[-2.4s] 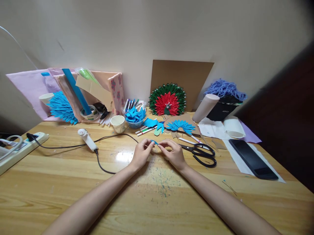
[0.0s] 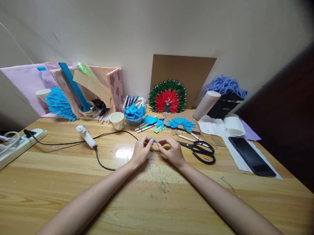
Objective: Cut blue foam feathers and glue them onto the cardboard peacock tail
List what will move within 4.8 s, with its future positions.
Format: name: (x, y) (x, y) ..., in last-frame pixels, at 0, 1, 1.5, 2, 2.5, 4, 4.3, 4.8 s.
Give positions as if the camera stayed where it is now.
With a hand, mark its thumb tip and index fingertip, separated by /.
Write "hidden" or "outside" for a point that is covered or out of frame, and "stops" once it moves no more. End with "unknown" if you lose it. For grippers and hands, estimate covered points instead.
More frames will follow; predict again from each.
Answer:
narrow folded blue foam feather: (154, 140) (154, 140) (154, 140) (154, 139) (154, 139) (157, 139) (158, 140) (144, 147)
left hand: (154, 139)/(153, 144) (153, 139)/(151, 144) (153, 138)/(151, 143) (152, 138)/(152, 140) (152, 137)/(152, 140) (156, 139)/(152, 138) (158, 140)/(153, 139) (141, 148)/(139, 149)
right hand: (159, 144)/(158, 144) (159, 144)/(158, 145) (159, 143)/(158, 144) (159, 142)/(157, 141) (159, 142)/(158, 142) (244, 148)/(261, 145) (217, 148)/(213, 144) (151, 146)/(149, 151)

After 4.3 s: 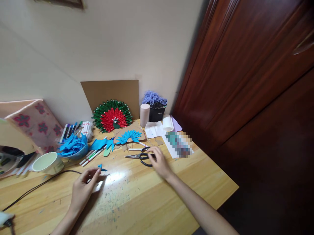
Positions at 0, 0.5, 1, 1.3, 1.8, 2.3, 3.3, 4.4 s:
narrow folded blue foam feather: (104, 170) (81, 189) outside outside outside outside outside outside
white hot glue gun: (3, 219) (3, 219) (3, 219) (3, 219) outside (11, 203) outside outside
left hand: (101, 172)/(99, 170) (76, 194)/(76, 195) outside outside outside outside outside outside
right hand: (151, 155)/(148, 153) (93, 182)/(92, 188) (16, 234)/outside outside outside (1, 225)/(3, 223) outside/(2, 226) (1, 230)/(13, 232)

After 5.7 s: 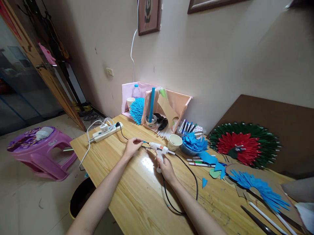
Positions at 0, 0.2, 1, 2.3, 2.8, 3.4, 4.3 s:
narrow folded blue foam feather: (145, 142) (145, 142) (148, 156) (265, 192) (238, 198) (233, 199) (233, 203)
white hot glue gun: (159, 151) (160, 150) (151, 143) (154, 142) stops
cardboard peacock tail with blue feathers: (256, 187) (256, 187) (256, 187) (257, 220) outside stops
left hand: (144, 142)/(143, 142) (144, 142)/(143, 141) (147, 159)/(144, 154) (264, 190)/(252, 184) (240, 195)/(233, 193) (233, 194)/(228, 193) (234, 196)/(229, 197)
right hand: (157, 156)/(156, 160) (158, 155)/(155, 157) (147, 150)/(151, 145) outside/(296, 206) (254, 204)/(246, 199) (241, 213)/(239, 210) (246, 214)/(241, 215)

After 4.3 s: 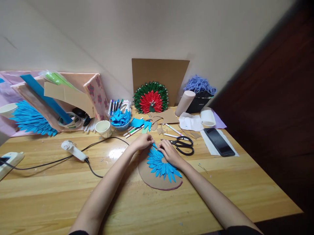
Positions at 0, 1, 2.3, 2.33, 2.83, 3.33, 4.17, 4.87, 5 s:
blue foam teardrop piece: (139, 143) (139, 143) (139, 143) (139, 143) (139, 143) (139, 143) (139, 143) (145, 140) (153, 139)
cardboard peacock tail with blue feathers: (160, 167) (160, 167) (158, 170) (158, 170) (160, 169) (166, 171) (165, 140) (164, 120) (163, 121)
left hand: (154, 142)/(153, 144) (155, 145)/(155, 147) (155, 145)/(157, 146) (155, 145)/(158, 145) (150, 153)/(149, 148) (151, 157)/(149, 149) (148, 165)/(146, 149) (144, 140)/(144, 141) (152, 137)/(152, 139)

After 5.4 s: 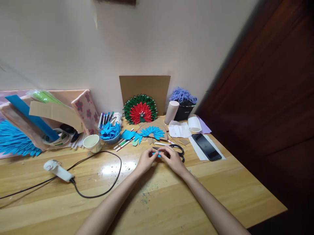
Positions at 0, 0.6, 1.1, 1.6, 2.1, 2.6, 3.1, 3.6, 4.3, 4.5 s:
right hand: (161, 152)/(158, 151) (161, 154)/(160, 154) (162, 157)/(158, 158) (161, 156)/(159, 155) stops

